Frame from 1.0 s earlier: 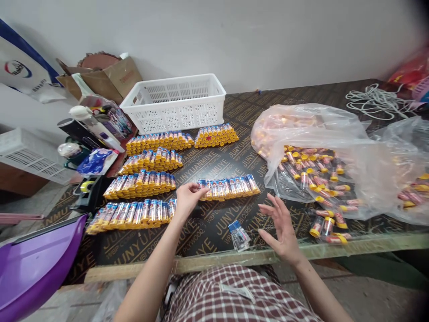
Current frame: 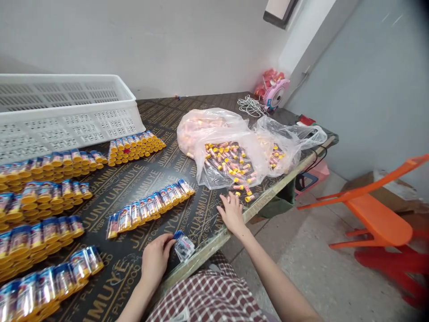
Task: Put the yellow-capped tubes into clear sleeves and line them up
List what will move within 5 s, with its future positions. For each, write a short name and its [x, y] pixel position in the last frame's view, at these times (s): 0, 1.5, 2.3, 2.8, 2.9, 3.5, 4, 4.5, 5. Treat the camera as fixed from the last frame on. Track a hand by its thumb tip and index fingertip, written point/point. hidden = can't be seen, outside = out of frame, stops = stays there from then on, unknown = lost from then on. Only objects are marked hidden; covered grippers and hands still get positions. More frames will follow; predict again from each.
yellow-capped pink tube: hidden [171, 229] [173, 242] [176, 243] [177, 243] [110, 222] [110, 224] hidden hidden
clear sleeve with blue band: [182, 242] [155, 227] [169, 236] [173, 236] [174, 236] [108, 219] [110, 220] hidden hidden
yellow-capped pink tube: hidden [210, 202] [210, 202] [210, 202] [210, 202] [210, 202] [215, 199] [219, 197] [186, 212]
clear sleeve with blue band: hidden hidden hidden hidden hidden hidden hidden [181, 240] [165, 226]
left hand: [173, 239]/[174, 239] [144, 223]/[149, 228] [175, 236]/[178, 231] [178, 238]/[181, 234] [179, 238]/[181, 234] [118, 216]/[109, 221] [146, 224]/[147, 229] [173, 238]/[174, 239] [165, 229]/[156, 226]
right hand: [220, 207]/[220, 197] [181, 234]/[173, 223] [185, 244]/[172, 215] [186, 249]/[175, 216] [186, 249]/[175, 215] [195, 221]/[198, 194] [212, 198]/[215, 190] [219, 198]/[219, 189] [196, 215]/[195, 208]

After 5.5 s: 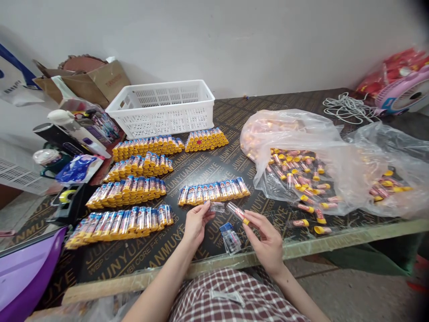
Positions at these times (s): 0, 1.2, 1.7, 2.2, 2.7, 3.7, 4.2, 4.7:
yellow-capped pink tube: [238, 213] [235, 232] [234, 232] [188, 192] [185, 194] hidden hidden hidden
clear sleeve with blue band: [217, 207] [233, 227] [234, 227] [187, 189] [186, 192] hidden hidden hidden
yellow-capped pink tube: [301, 223] [301, 223] [301, 223] [301, 223] [301, 223] [287, 218] [260, 212] [251, 216]
left hand: [211, 202]/[211, 206] [238, 228]/[237, 229] [238, 229]/[236, 229] [191, 189]/[184, 191] [182, 187]/[183, 189] [181, 189]/[183, 189] [226, 230]/[222, 229] [222, 229]/[223, 231]
right hand: [247, 226]/[242, 216] [239, 244]/[237, 209] [238, 243]/[238, 208] [253, 221]/[259, 198] [265, 214]/[265, 200] [285, 219]/[284, 217] [259, 215]/[259, 210] [250, 220]/[252, 215]

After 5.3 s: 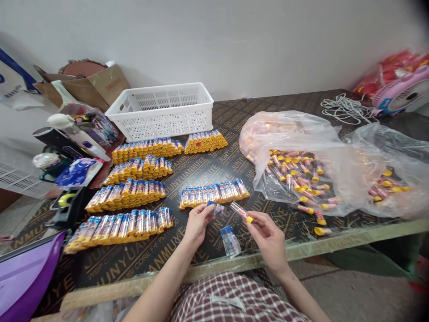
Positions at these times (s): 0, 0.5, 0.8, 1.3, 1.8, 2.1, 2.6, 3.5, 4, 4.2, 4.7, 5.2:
yellow-capped pink tube: [241, 212] [235, 216] [227, 221] [234, 233] [235, 235] [235, 234] [242, 184] stops
clear sleeve with blue band: [217, 208] [216, 209] [219, 214] [233, 229] [234, 230] [233, 229] [241, 182] stops
yellow-capped pink tube: hidden hidden hidden hidden hidden hidden hidden [290, 180] [252, 211] [241, 218] [226, 218] [232, 232]
clear sleeve with blue band: hidden hidden hidden hidden hidden hidden [230, 237] [229, 227] [220, 212] [219, 211] [218, 212] [231, 226]
left hand: [215, 206]/[214, 207] [211, 203]/[211, 206] [216, 206]/[215, 208] [236, 226]/[236, 227] [237, 228]/[237, 228] [237, 227]/[237, 228] [224, 233]/[222, 232] [227, 225]/[220, 225] [218, 211]/[217, 212] [213, 207]/[213, 212] [214, 207]/[217, 208] [234, 224]/[236, 226]
right hand: [249, 224]/[247, 214] [244, 231]/[239, 221] [240, 234]/[231, 225] [240, 245]/[236, 211] [241, 247]/[238, 211] [240, 248]/[238, 212] [246, 192]/[241, 170] [288, 185]/[294, 174] [250, 212]/[251, 204] [245, 224]/[242, 216] [237, 231]/[229, 219] [240, 243]/[230, 210]

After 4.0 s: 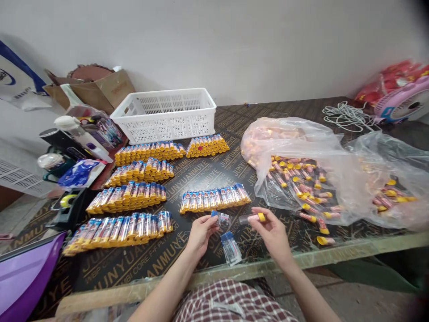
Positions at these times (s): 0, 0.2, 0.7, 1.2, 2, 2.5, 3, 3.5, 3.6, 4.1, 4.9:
yellow-capped pink tube: [253, 218] [242, 225] [226, 224] [233, 239] [233, 238] [244, 194] hidden hidden hidden hidden hidden
clear sleeve with blue band: [221, 217] [220, 217] [219, 218] [232, 233] [232, 234] [243, 191] hidden hidden hidden hidden hidden
yellow-capped pink tube: hidden hidden hidden hidden hidden hidden hidden [269, 179] [267, 182] [273, 206] [235, 227]
clear sleeve with blue band: hidden hidden hidden hidden hidden [229, 244] [231, 242] [226, 235] [224, 232] [221, 225] [220, 220]
left hand: [219, 217]/[218, 218] [213, 213]/[214, 217] [215, 213]/[217, 214] [235, 231]/[236, 233] [236, 233]/[237, 233] [232, 238]/[227, 234] [223, 236]/[223, 239] [227, 231]/[220, 233] [224, 227]/[217, 229] [222, 223]/[220, 224] [213, 214]/[215, 220]
right hand: [252, 219]/[253, 211] [246, 231]/[243, 223] [238, 238]/[230, 226] [240, 251]/[231, 216] [240, 251]/[235, 215] [243, 205]/[235, 182] [265, 176]/[266, 167] [272, 181]/[272, 178] [270, 187]/[270, 182] [272, 208]/[272, 207] [243, 235]/[240, 230]

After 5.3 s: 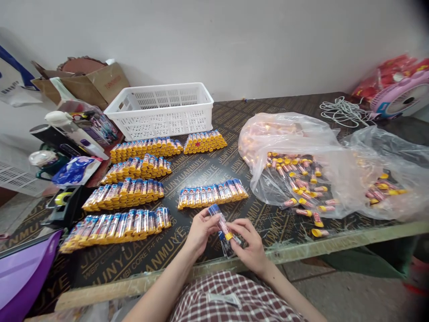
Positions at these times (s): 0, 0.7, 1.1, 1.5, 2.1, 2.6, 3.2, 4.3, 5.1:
yellow-capped pink tube: [223, 226] [230, 233] [231, 233] [224, 203] [222, 191] [217, 193] hidden hidden hidden
clear sleeve with blue band: [219, 218] [229, 228] [230, 228] [222, 199] [220, 188] [216, 190] hidden hidden hidden
yellow-capped pink tube: [290, 202] [290, 202] [290, 202] [290, 202] [290, 202] [287, 203] [255, 212] [238, 214] [228, 224]
clear sleeve with blue band: hidden hidden hidden hidden hidden [228, 237] [231, 236] [217, 210] [225, 219]
left hand: [222, 215]/[220, 211] [233, 226]/[235, 227] [234, 226]/[235, 228] [228, 198]/[226, 201] [227, 199]/[225, 203] [222, 231]/[222, 233] [226, 235]/[221, 232] [212, 204]/[211, 208] [226, 215]/[227, 215]
right hand: [236, 238]/[227, 224] [237, 246]/[231, 214] [236, 246]/[232, 213] [246, 207]/[252, 188] [253, 195]/[252, 184] [285, 205]/[283, 204] [252, 212]/[249, 207] [247, 226]/[243, 218] [237, 235]/[237, 209]

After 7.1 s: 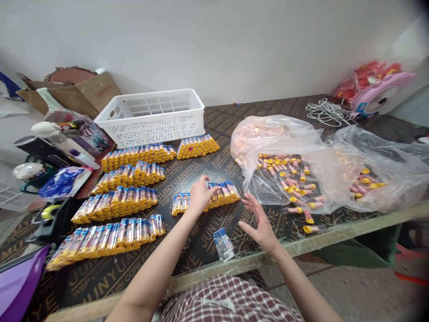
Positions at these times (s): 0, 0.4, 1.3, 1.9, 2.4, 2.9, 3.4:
yellow-capped pink tube: [295, 210] [278, 212] [243, 217] [229, 219] [219, 225] [224, 235] [226, 235]
clear sleeve with blue band: hidden hidden [218, 228] [210, 215] [209, 216] [223, 230] [224, 231]
left hand: [218, 185]/[209, 180] [217, 202]/[213, 207] [216, 226]/[210, 228] [205, 210]/[205, 213] [210, 212]/[208, 211] [227, 227]/[229, 228] [228, 229]/[229, 231]
right hand: [241, 221]/[248, 195] [279, 208]/[278, 199] [243, 218]/[243, 216] [238, 231]/[233, 221] [232, 234]/[223, 227] [233, 246]/[226, 213] [233, 249]/[229, 213]

